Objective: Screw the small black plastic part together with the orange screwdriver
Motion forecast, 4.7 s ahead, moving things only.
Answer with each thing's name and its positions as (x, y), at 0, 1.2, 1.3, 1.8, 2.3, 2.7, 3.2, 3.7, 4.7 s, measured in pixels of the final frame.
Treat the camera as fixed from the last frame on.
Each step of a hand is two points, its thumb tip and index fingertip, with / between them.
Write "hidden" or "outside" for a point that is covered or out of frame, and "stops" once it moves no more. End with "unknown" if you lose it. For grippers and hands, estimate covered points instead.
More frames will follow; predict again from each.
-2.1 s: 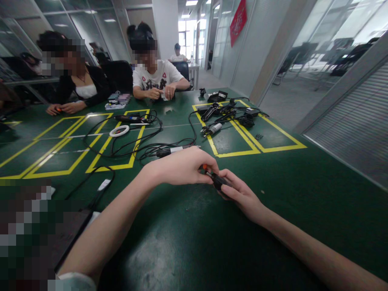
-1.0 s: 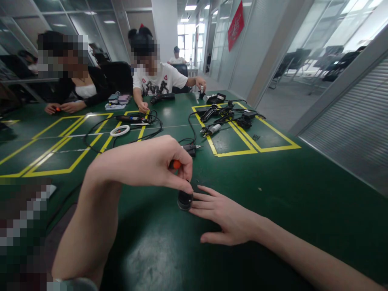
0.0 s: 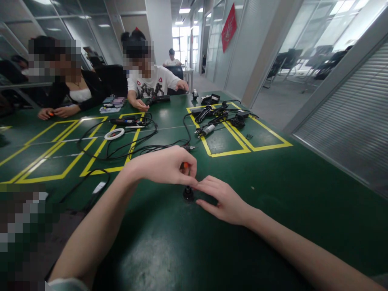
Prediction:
orange and black screwdriver: (185, 168) (185, 173) (184, 172) (185, 172) (188, 171) (190, 167) (197, 174) (191, 170) (188, 180)
small black plastic part: (189, 193) (196, 196) (195, 196) (195, 196) (196, 196) (194, 195) (208, 202) (204, 199) (205, 200)
left hand: (199, 187)/(190, 185) (200, 182)/(187, 174) (200, 183)/(186, 173) (203, 182)/(185, 173) (201, 177)/(189, 181) (205, 170)/(200, 176) (206, 176)/(207, 176) (196, 172)/(214, 166) (192, 186)/(203, 182)

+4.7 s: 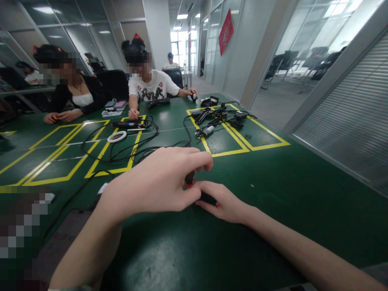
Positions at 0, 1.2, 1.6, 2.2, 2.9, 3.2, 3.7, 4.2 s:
orange and black screwdriver: (190, 177) (183, 171) (187, 167) (187, 169) (192, 171) (191, 171) (190, 173) (190, 176)
small black plastic part: (207, 198) (201, 196) (200, 196) (199, 195) (200, 195) (200, 195) (204, 196) (205, 197)
left hand: (194, 183)/(204, 179) (185, 177)/(200, 172) (192, 172)/(206, 166) (189, 174)/(206, 170) (195, 173)/(211, 173) (195, 173)/(211, 169) (195, 176)/(215, 171) (192, 181)/(210, 177)

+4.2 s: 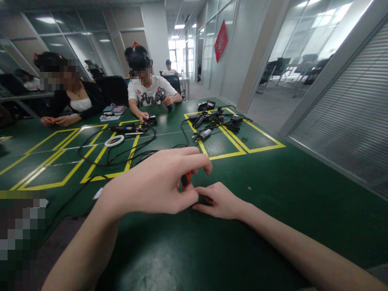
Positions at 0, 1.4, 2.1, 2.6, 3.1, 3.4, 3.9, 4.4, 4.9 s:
left hand: (188, 184)/(206, 180) (195, 176)/(204, 178) (192, 179)/(206, 179) (191, 179)/(207, 174) (194, 181)/(205, 181) (198, 174)/(211, 179) (193, 173)/(210, 174) (193, 174)/(211, 171) (193, 174)/(213, 171)

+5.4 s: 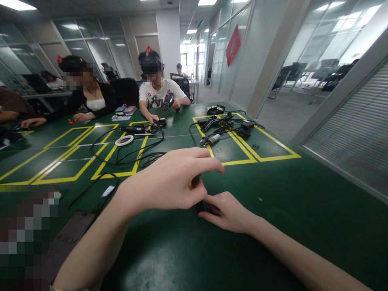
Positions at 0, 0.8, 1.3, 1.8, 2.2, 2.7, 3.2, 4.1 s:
orange and black screwdriver: (196, 180) (200, 178) (196, 182) (200, 182) hidden hidden hidden (199, 193)
small black plastic part: (204, 207) (202, 206) (204, 207) (206, 205) (206, 205) (208, 208) (213, 210) (215, 210)
left hand: (199, 180)/(221, 177) (206, 177)/(219, 176) (203, 179)/(217, 176) (206, 177)/(220, 176) (211, 175)/(220, 177) (206, 180)/(223, 182) (209, 183)/(222, 188) (207, 186)/(219, 188)
right hand: (199, 214)/(197, 207) (198, 215)/(196, 207) (199, 214)/(197, 207) (201, 210)/(202, 208) (201, 210)/(203, 209) (201, 213)/(206, 214) (202, 215)/(203, 213) (201, 213)/(202, 211)

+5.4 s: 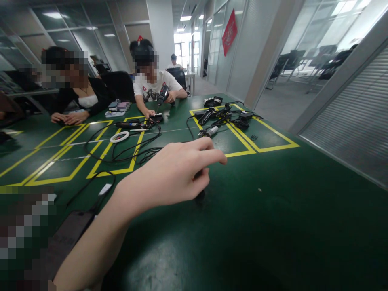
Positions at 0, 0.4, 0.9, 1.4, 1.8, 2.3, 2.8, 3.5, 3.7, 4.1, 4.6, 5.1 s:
small black plastic part: (200, 196) (200, 196) (200, 196) (200, 196) (200, 196) (205, 194) (205, 195) (212, 200) (209, 198) (209, 197) (208, 195) (211, 195)
left hand: (203, 171)/(221, 168) (200, 172)/(225, 168) (203, 173)/(223, 168) (204, 171)/(224, 169) (204, 167)/(222, 167) (204, 167)/(219, 166) (206, 167)/(218, 166) (208, 173)/(220, 172) (209, 169)/(220, 172) (208, 167)/(217, 171) (207, 163)/(217, 168) (212, 164)/(230, 166)

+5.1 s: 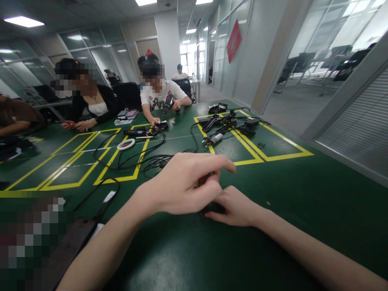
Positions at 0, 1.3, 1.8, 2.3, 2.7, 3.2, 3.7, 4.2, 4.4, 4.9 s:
orange and black screwdriver: (203, 179) (208, 179) (203, 187) (201, 194) (200, 199) (202, 194) (204, 189) hidden hidden hidden
small black plastic part: (214, 208) (216, 210) (216, 211) (210, 208) (219, 212) (214, 210) (213, 210) (210, 208) (207, 207) (206, 206)
left hand: (213, 177)/(232, 178) (219, 173)/(207, 185) (213, 185)/(234, 178) (215, 182)/(221, 185) (208, 193)/(228, 196) (214, 188)/(212, 189) (214, 192)/(221, 199) (216, 180)/(215, 198) (213, 173)/(218, 187) (211, 173)/(236, 175)

